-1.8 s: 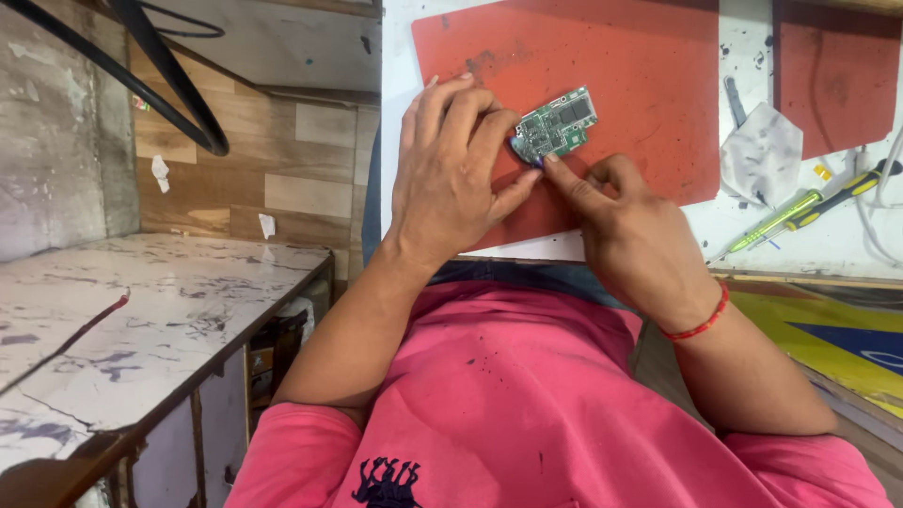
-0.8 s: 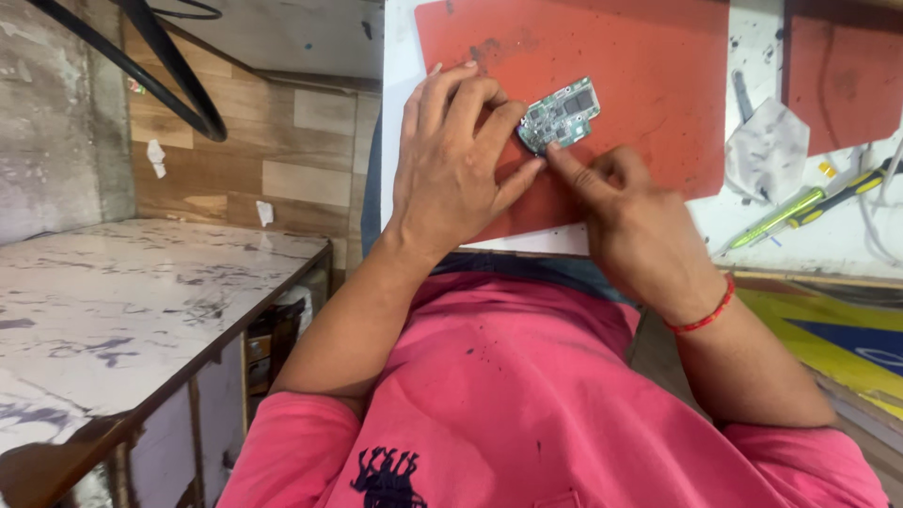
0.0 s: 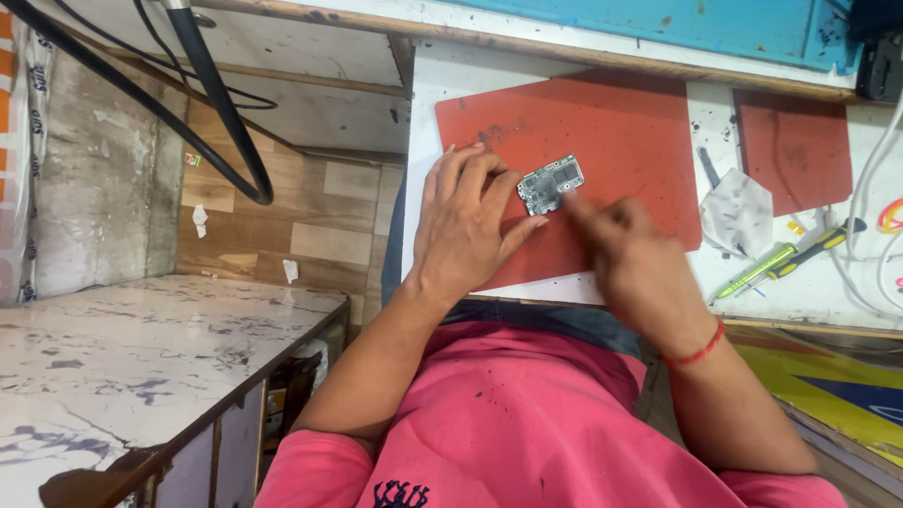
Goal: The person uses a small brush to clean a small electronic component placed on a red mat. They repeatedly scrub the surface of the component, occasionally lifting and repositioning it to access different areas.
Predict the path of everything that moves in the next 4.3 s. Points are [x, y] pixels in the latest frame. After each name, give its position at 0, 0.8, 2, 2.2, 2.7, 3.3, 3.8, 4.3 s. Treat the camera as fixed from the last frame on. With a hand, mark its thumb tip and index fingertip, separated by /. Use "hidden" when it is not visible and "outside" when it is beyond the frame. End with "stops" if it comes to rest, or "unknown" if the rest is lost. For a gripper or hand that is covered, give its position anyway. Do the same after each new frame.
small purple toothbrush: [556, 192] [588, 150] [594, 161] [553, 186] [556, 200] [544, 206] [570, 184] [587, 156]
left hand: [540, 223]/[514, 175] [540, 216]/[517, 173] [527, 210]/[517, 166] [530, 205]/[518, 164] [541, 218]/[519, 166] [537, 224]/[520, 172] [534, 211]/[520, 166] [540, 210]/[523, 166]
right hand: [604, 241]/[574, 193] [605, 221]/[577, 175] [607, 221]/[587, 174] [598, 228]/[580, 186] [593, 236]/[566, 196] [589, 239]/[560, 200] [612, 229]/[582, 185] [609, 227]/[582, 179]

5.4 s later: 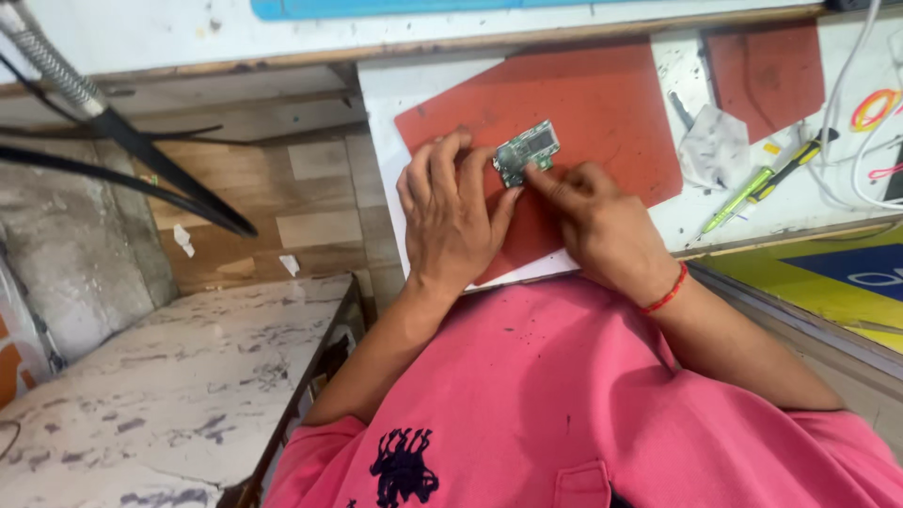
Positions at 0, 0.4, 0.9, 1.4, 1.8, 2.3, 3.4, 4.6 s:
small green circuit board: [526, 151] [530, 157] [522, 159] [524, 156] [531, 149] [539, 132] stops
small purple toothbrush: [521, 164] [540, 169] [545, 133] [547, 122] [522, 174] [537, 150] [553, 125] [548, 126]
left hand: [517, 185]/[488, 142] [520, 192]/[490, 147] [514, 190]/[482, 156] [515, 188]/[486, 158] [520, 188]/[491, 154] [525, 175]/[499, 142] stops
right hand: [569, 195]/[536, 152] [574, 206]/[546, 166] [585, 194]/[548, 155] [594, 183]/[552, 144] [583, 191]/[548, 153] [597, 189]/[562, 151] [594, 170]/[560, 129] [588, 173]/[558, 130]

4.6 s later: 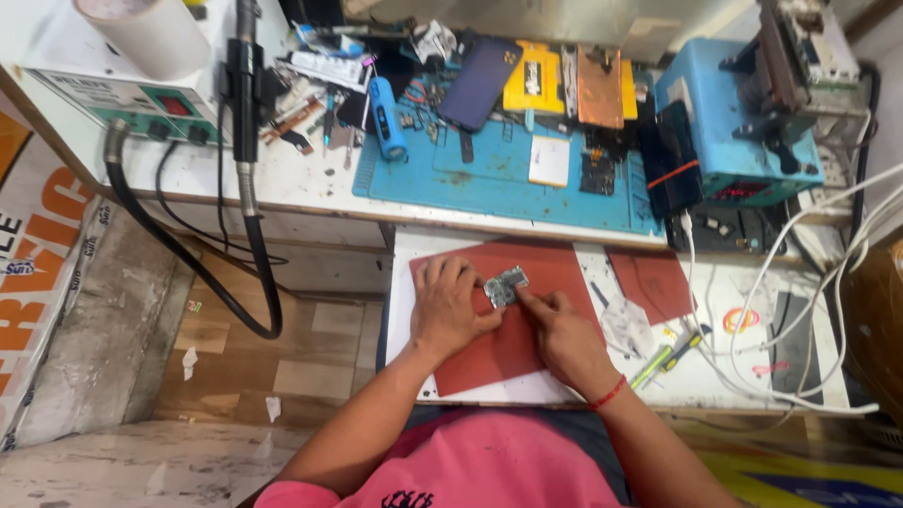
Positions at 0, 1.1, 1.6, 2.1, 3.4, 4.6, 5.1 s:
small purple toothbrush: [512, 286] [510, 279] [520, 277] [529, 269] [512, 290] [505, 282] [501, 290]
right hand: [538, 322]/[519, 290] [538, 319]/[514, 288] [544, 318]/[519, 290] [557, 320]/[532, 282] [548, 326]/[520, 294] [538, 324]/[511, 294] [537, 323]/[511, 293]

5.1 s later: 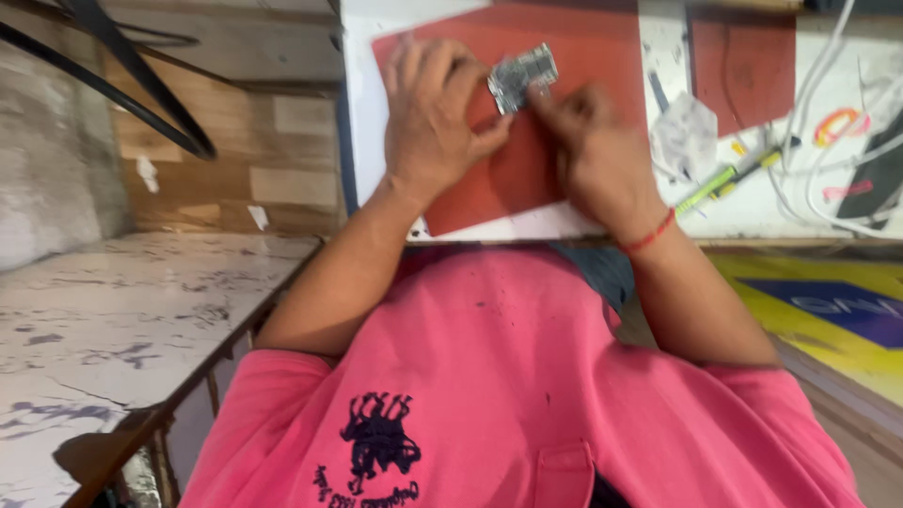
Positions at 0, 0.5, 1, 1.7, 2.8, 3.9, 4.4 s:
small purple toothbrush: [522, 85] [516, 103] [518, 90] [514, 79] [531, 65] [516, 92] [513, 95]
left hand: [503, 122]/[482, 80] [507, 119]/[486, 74] [502, 118]/[484, 68] [502, 118]/[485, 65] [505, 133]/[486, 76] [501, 105]/[481, 61] [500, 110]/[478, 65]

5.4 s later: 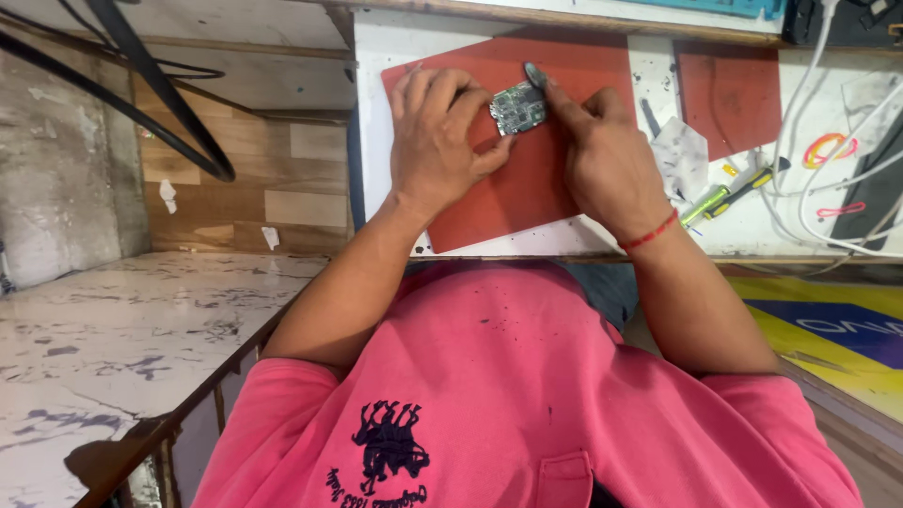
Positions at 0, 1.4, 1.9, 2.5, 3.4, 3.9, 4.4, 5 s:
small purple toothbrush: [539, 79] [560, 84] [543, 81] [541, 88] [526, 129] [531, 101] [513, 115] [531, 88]
right hand: [573, 145]/[538, 98] [579, 153]/[552, 106] [574, 154]/[547, 107] [568, 151]/[548, 99] [567, 163]/[543, 122] [563, 150]/[537, 101] [551, 151]/[525, 106] [557, 157]/[530, 110]

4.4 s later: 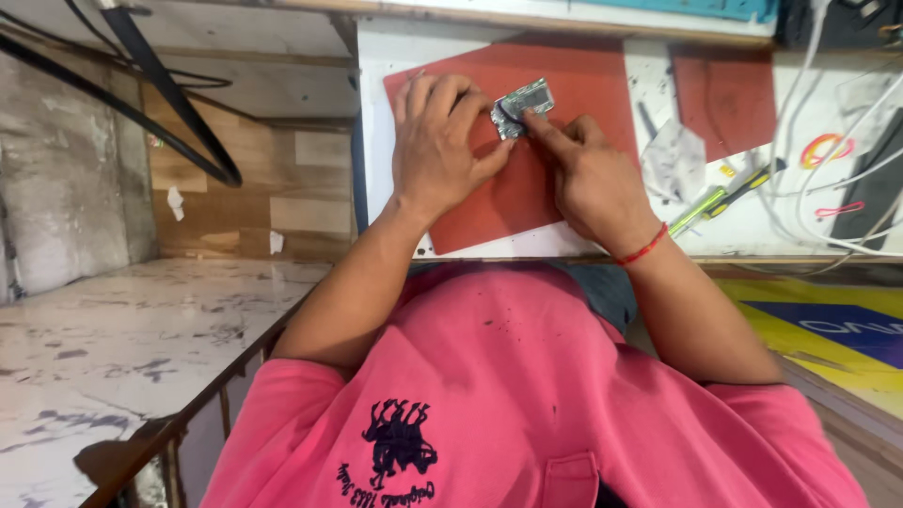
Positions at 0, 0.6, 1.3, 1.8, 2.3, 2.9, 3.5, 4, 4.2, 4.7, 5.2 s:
small green circuit board: [522, 109] [515, 114] [509, 122] [521, 122] [524, 120] [513, 117] [526, 118] [524, 120] [522, 111] [523, 121] [524, 104]
small purple toothbrush: [515, 114] [532, 87] [551, 89] [509, 124] [510, 116] [530, 103] [521, 128] [538, 130] [523, 111] [522, 131] [530, 108]
left hand: [507, 137]/[486, 101] [507, 153]/[480, 108] [501, 153]/[475, 110] [504, 151]/[478, 110] [507, 147]/[482, 105] [506, 148]/[482, 101] [510, 148]/[484, 115] [509, 154]/[486, 114] stops
right hand: [552, 150]/[527, 105] [558, 156]/[531, 109] [567, 142]/[555, 102] [554, 156]/[528, 118] [549, 155]/[521, 120] [566, 155]/[535, 111] [570, 160]/[541, 117] [566, 169]/[546, 121] [564, 155]/[540, 107] [564, 160]/[542, 118] [564, 166]/[542, 121]

